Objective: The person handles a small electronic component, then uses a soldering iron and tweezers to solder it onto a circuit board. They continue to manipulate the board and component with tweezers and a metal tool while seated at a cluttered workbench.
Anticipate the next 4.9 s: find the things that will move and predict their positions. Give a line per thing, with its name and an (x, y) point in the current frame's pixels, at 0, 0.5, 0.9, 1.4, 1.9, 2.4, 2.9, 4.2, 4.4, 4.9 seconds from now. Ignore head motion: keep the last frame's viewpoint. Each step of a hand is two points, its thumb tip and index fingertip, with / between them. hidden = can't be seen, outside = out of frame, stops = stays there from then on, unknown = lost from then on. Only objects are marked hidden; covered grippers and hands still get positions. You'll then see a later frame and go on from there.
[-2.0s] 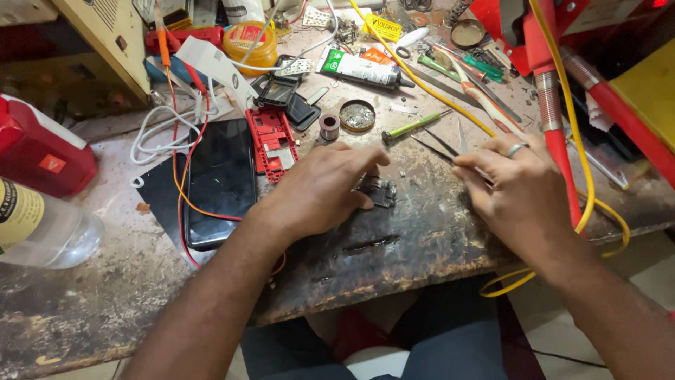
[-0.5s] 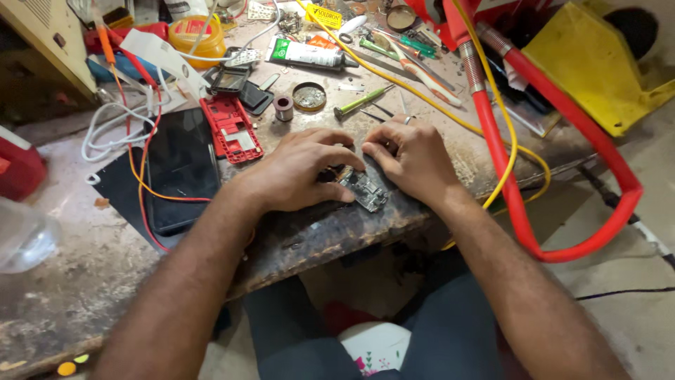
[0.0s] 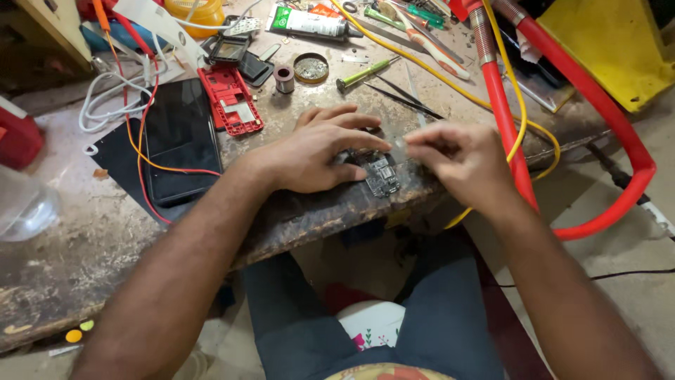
small phone circuit board: (378, 172) (389, 166) (390, 170) (398, 170) (398, 170) (405, 165) (401, 163) (403, 150) (399, 152) (399, 155)
left hand: (359, 181)/(387, 154) (374, 182)/(395, 156) (376, 185)/(398, 158) (391, 170)/(416, 127) (349, 101)/(356, 77) (399, 173)/(401, 152) (391, 208)/(393, 154) (400, 210)/(406, 136) (399, 210)/(404, 139) (401, 213)/(404, 141)
right hand: (410, 153)/(409, 143) (413, 185)/(412, 173) (409, 191)/(408, 179) (424, 193)/(427, 181) (423, 162)/(423, 151) (452, 106)/(453, 92) (454, 91)/(454, 83) (437, 6)/(430, 5) (409, 20)/(427, 4) (451, 59)/(441, 53)

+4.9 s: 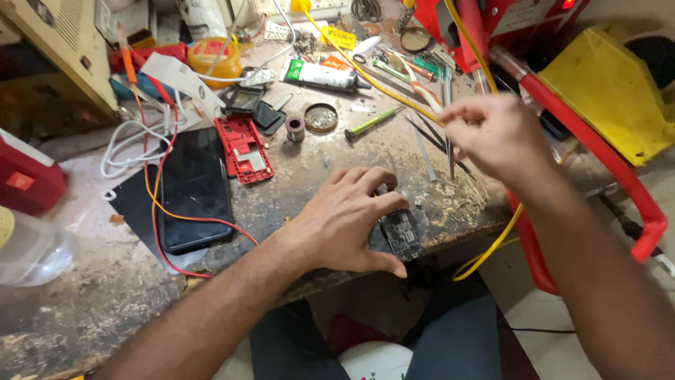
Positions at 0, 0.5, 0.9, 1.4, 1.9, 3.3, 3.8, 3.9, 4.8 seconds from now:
small phone circuit board: (398, 227) (405, 232) (401, 234) (409, 232) (412, 234) (414, 233) (416, 232) (416, 232) (423, 236)
flat silver metal tool: (448, 125) (451, 200) (442, 210) (436, 217) (438, 222) (433, 228) (441, 224) stops
left hand: (401, 278)/(404, 205) (405, 273)/(410, 206) (404, 276)/(407, 215) (404, 278)/(412, 210) (404, 281)/(416, 206) (396, 230)/(408, 204) (395, 231)/(410, 206) (395, 230)/(410, 206) (403, 242)/(413, 212)
right hand: (450, 125)/(440, 117) (444, 193)/(451, 184) (446, 215)/(441, 195) (440, 224)/(435, 206) (437, 231)/(431, 212) (437, 236)/(432, 221) (442, 239)/(434, 217) (442, 238)/(435, 217) (440, 239)/(436, 223)

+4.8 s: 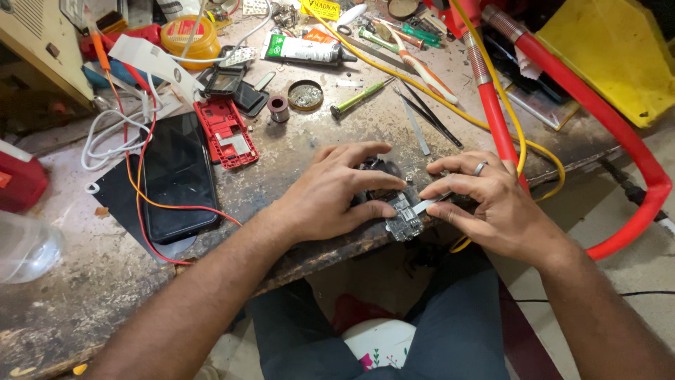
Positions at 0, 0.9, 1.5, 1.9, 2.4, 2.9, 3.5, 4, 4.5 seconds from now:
small phone circuit board: (399, 209) (394, 222) stops
small maroon solder spool: (278, 109) (282, 114) (284, 118) (295, 117) (389, 192) (390, 193) (394, 195) stops
left hand: (392, 219)/(402, 188) (348, 138)/(338, 101) (293, 127)/(287, 97) (329, 137)/(314, 108) (395, 207)/(395, 179) (400, 216)/(399, 189) (400, 225)/(402, 189) (393, 228)/(396, 154) (386, 197)/(373, 125)
right hand: (431, 214)/(426, 198) (426, 184)/(425, 162) (431, 164)/(432, 150) (429, 146)/(425, 135) (439, 168)/(438, 156) (444, 170)/(442, 159) (448, 179)/(445, 167) (447, 205)/(446, 191) (449, 190)/(450, 178)

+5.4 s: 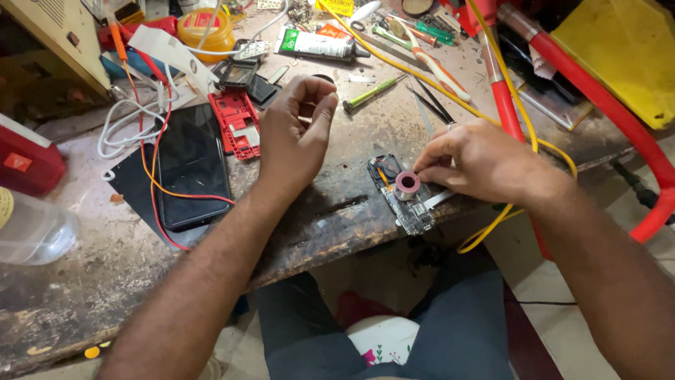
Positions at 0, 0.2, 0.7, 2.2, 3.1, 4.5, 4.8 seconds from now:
small phone circuit board: (401, 198) (401, 198) (401, 198) (416, 212) (404, 200) (400, 204) (400, 204)
left hand: (335, 98)/(332, 95) (344, 105)/(343, 103) (449, 140)/(441, 140) (417, 217)/(414, 168) (431, 255)/(425, 224) (417, 246)/(413, 233) (415, 248)/(412, 234)
right hand: (427, 178)/(418, 169) (430, 166)/(429, 160) (447, 135)/(452, 128) (479, 203)/(480, 190) (446, 229)/(449, 219) (429, 234)/(436, 222) (430, 235)/(437, 224)

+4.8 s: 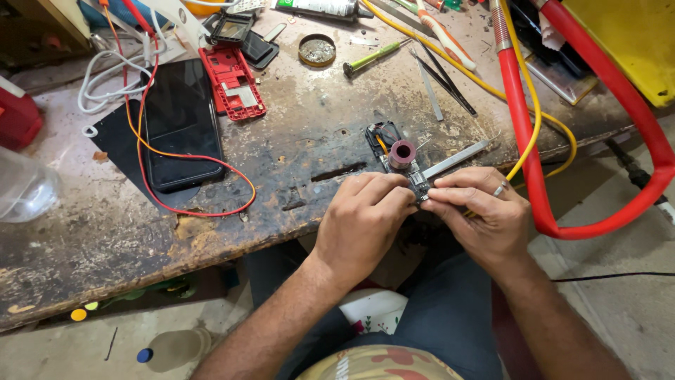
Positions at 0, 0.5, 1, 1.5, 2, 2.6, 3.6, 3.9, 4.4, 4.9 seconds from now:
black tweezers: (447, 84) (447, 84) (447, 84) (447, 84) (452, 63) outside outside outside (404, 79) (392, 102)
hot air gun with red handle and hose: hidden hidden hidden hidden outside outside outside (672, 103) (500, 253) (424, 225)
left hand: (412, 212)/(410, 198) (412, 212)/(410, 198) (412, 212)/(408, 199) (413, 214)/(410, 198) (435, 79)/(438, 51) outside outside (453, 9)/(464, 5) (419, 130)/(429, 115) (407, 144)/(416, 128)
right hand: (426, 202)/(435, 190) (425, 203)/(434, 191) (425, 204)/(435, 192) (460, 171)/(469, 160) (470, 78)/(471, 65) outside outside (634, 88)/(666, 68) (462, 245)/(493, 224) (383, 209)/(400, 201)

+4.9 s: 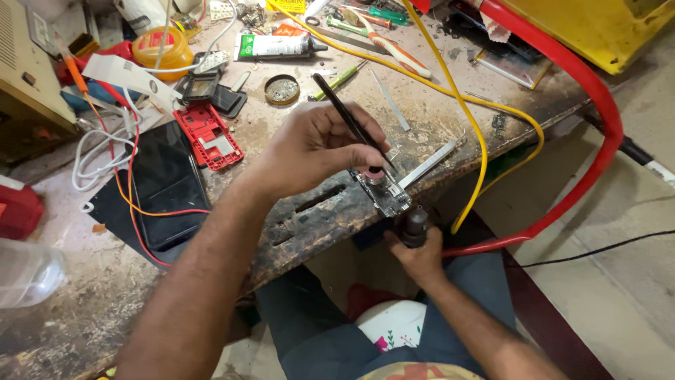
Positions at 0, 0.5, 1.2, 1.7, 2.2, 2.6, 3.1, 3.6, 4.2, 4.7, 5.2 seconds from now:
black tweezers: (353, 123) (359, 126) (362, 130) (366, 132) (372, 140) (373, 142) (380, 137) (345, 144) (350, 149) (356, 152) (356, 153)
hot air gun with red handle and hose: (415, 229) (403, 228) (405, 221) (406, 217) (407, 218) (405, 223) (404, 233) stops
left hand: (375, 159)/(380, 142) (383, 160)/(383, 145) (388, 167)/(385, 152) (390, 172)/(389, 156) (393, 180)/(394, 164) (394, 179)/(393, 162) (400, 176)/(403, 158) (373, 168)/(374, 146) (383, 184)/(381, 164) stops
right hand: (374, 221)/(389, 210) (362, 217)/(376, 208) (366, 214)/(376, 193) (367, 207)/(376, 185) (366, 210)/(376, 185) (359, 211)/(371, 181) (356, 217)/(373, 181) (356, 221)/(362, 201) (362, 222)/(374, 198) (365, 221)/(375, 208) (365, 222)/(373, 205)

